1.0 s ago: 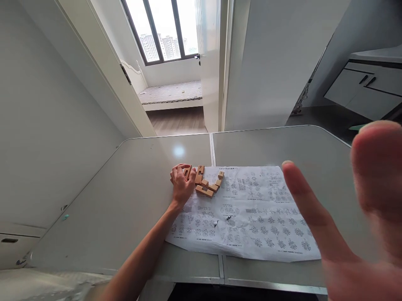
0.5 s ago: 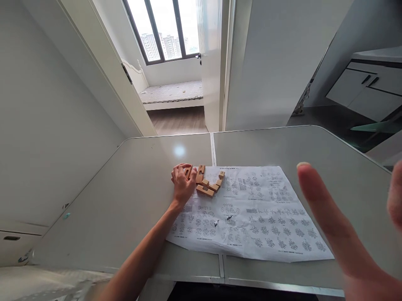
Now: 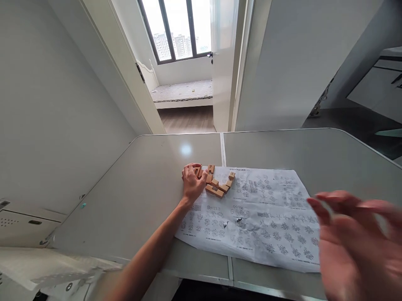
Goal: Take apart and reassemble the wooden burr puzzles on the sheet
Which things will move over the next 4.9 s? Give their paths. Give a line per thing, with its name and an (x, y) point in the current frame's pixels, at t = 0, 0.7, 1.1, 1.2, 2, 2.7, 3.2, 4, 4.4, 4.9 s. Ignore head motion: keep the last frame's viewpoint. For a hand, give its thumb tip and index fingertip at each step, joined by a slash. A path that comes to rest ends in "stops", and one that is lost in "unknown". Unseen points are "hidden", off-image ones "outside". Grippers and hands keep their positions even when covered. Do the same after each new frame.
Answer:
flat wooden slat with central slot: (210, 174) (210, 172) (205, 171) (205, 171) (205, 172) (204, 172) (199, 169) (202, 168) (227, 172) (250, 233)
flat notched wooden slat: hidden hidden hidden hidden hidden hidden hidden hidden (212, 175) (244, 213)
left hand: (205, 171)/(201, 167) (210, 175)/(202, 166) (208, 174)/(200, 166) (208, 175)/(199, 166) (207, 177)/(193, 166) (207, 175)/(196, 170) (202, 173)/(193, 176) (202, 171)/(197, 176) (223, 176)/(211, 186) (260, 227)/(239, 225)
right hand: (313, 232)/(328, 216) (252, 216)/(253, 221) (258, 214)/(254, 223) (257, 215)/(253, 224) (251, 219)/(249, 226) (250, 220)/(248, 226) (247, 221)/(246, 226) (246, 222)/(244, 227) (247, 221)/(245, 227) (262, 214)/(255, 224)

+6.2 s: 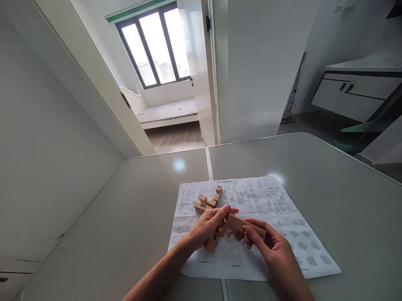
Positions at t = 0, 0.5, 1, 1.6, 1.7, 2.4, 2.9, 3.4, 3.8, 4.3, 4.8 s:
flat notched wooden slat with dark marking: (247, 227) (238, 236) (240, 238) (240, 238) (239, 236) (239, 226) (235, 231) (247, 224) stops
flat wooden slat with central slot: (236, 229) (230, 216) (231, 217) (232, 219) (231, 217) (227, 217) (227, 235) (238, 224) (240, 226) (237, 222) (236, 224)
flat notched wooden slat: (214, 238) (217, 231) (219, 233) (222, 237) (221, 236) (221, 233) (214, 219) (221, 219) hidden hidden hidden
left hand: (229, 205)/(239, 213) (220, 199)/(234, 204) (219, 200)/(232, 202) (224, 205)/(237, 208) (223, 205)/(236, 208) (217, 201)/(231, 206) (209, 195)/(220, 203) (229, 213)/(230, 221) (236, 223)/(233, 229) (234, 224)/(235, 228) (233, 223)/(231, 229)
right hand: (246, 227)/(242, 224) (236, 235)/(235, 234) (237, 238)/(239, 240) (231, 233)/(242, 243) (229, 232)/(241, 241) (229, 218)/(230, 230) (244, 218)/(238, 227) (256, 215)/(247, 221) (255, 214)/(250, 225) (253, 213)/(250, 225) (250, 214)/(249, 224)

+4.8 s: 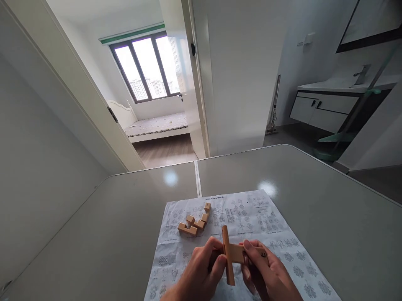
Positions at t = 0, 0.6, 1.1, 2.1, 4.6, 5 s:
flat notched wooden slat with dark marking: (239, 253) (235, 250) (234, 252) (230, 257) (223, 252) (222, 254)
flat wooden slat with central slot: (227, 255) (222, 250) (222, 256) (219, 262) (217, 259) (219, 264)
left hand: (224, 254)/(223, 261) (219, 251)/(224, 261) (220, 254)/(218, 266) (210, 276)/(207, 269) (207, 271)/(215, 265) (210, 269)/(215, 268)
right hand: (242, 243)/(242, 254) (240, 239)/(235, 252) (237, 239)/(237, 254) (231, 239)/(236, 257) (220, 241)/(221, 257) (219, 243)/(223, 259)

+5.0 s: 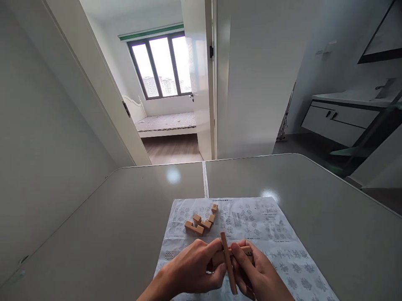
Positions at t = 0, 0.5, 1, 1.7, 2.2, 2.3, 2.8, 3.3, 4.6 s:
flat notched wooden slat with dark marking: (231, 253) (219, 231) (197, 203) (195, 202) (178, 197) (177, 196) (198, 202) (202, 204) (207, 205)
flat wooden slat with central slot: (229, 263) (217, 235) (193, 210) (194, 209) (181, 202) (180, 200) (196, 209) (197, 211) (205, 214)
flat notched wooden slat: hidden hidden (190, 249) (199, 250) (201, 222) (202, 222) (217, 209) (215, 213) (206, 215)
left hand: (218, 267)/(224, 266) (218, 239)/(222, 247) (190, 210)/(192, 225) (192, 212)/(200, 223) (184, 206)/(194, 206) (183, 206)/(191, 202) (199, 213)/(207, 217) (203, 214)/(208, 223) (204, 218)/(214, 229)
right hand: (232, 242)/(232, 259) (217, 219)/(224, 234) (213, 212)/(208, 227) (195, 247)/(197, 251) (211, 224)/(210, 236) (214, 221)/(211, 233) (225, 209)/(222, 219) (221, 212)/(221, 222) (217, 217)/(212, 222)

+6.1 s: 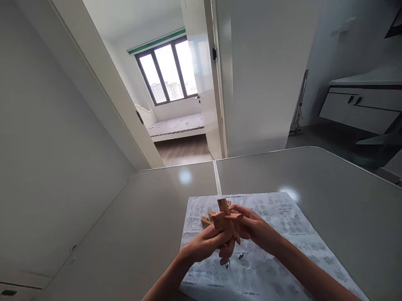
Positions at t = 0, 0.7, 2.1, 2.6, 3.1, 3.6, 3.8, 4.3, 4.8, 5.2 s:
flat notched wooden slat with dark marking: (224, 210) (251, 185) (271, 188) stops
flat wooden slat with central slot: (233, 217) (253, 186) (271, 188) stops
flat notched wooden slat: (223, 221) (251, 187) (270, 190) stops
light notched wooden block: (206, 222) (206, 222) (206, 222) (206, 222) (206, 222) (215, 226) (214, 227) (207, 219) (206, 216) hidden
left hand: (234, 232)/(235, 245) (257, 257)/(255, 267) (251, 252)/(246, 257) (202, 201)/(203, 210) (226, 226)/(222, 205) (222, 221)/(219, 202) (224, 223)/(220, 202) (221, 223)/(208, 198) (215, 219)/(207, 203) (216, 218)/(212, 199)
right hand: (231, 213)/(227, 221) (251, 192)/(252, 191) (257, 186)/(257, 192) (244, 194)/(247, 199) (238, 197)/(241, 203) (230, 215)/(228, 202) (229, 220)/(225, 203) (228, 221)/(224, 206) (229, 222)/(224, 206) (230, 218)/(228, 199)

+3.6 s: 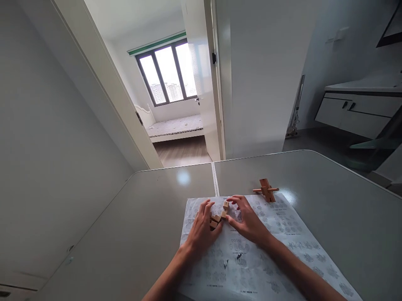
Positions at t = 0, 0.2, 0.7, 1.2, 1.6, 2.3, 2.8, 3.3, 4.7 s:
light notched wooden block: (214, 225) (213, 226) (206, 219) (205, 216) hidden hidden hidden hidden hidden
light notched wooden block: (216, 218) (215, 220) (212, 215) (210, 212) (213, 210) (221, 212) (225, 217) (224, 218) (229, 214)
left hand: (220, 222)/(217, 204) (222, 223)/(219, 203) (219, 224)/(207, 199) (213, 220)/(205, 204) (214, 219)/(210, 200) (220, 219)/(217, 201) (219, 222)/(222, 207) (221, 221)/(223, 207) (230, 224)/(221, 202)
right hand: (228, 216)/(226, 203) (227, 221)/(224, 204) (226, 222)/(223, 207) (226, 223)/(223, 207) (228, 219)/(226, 201) (224, 219)/(227, 200) (218, 222)/(228, 206) (217, 223)/(228, 208) (230, 207)/(221, 205)

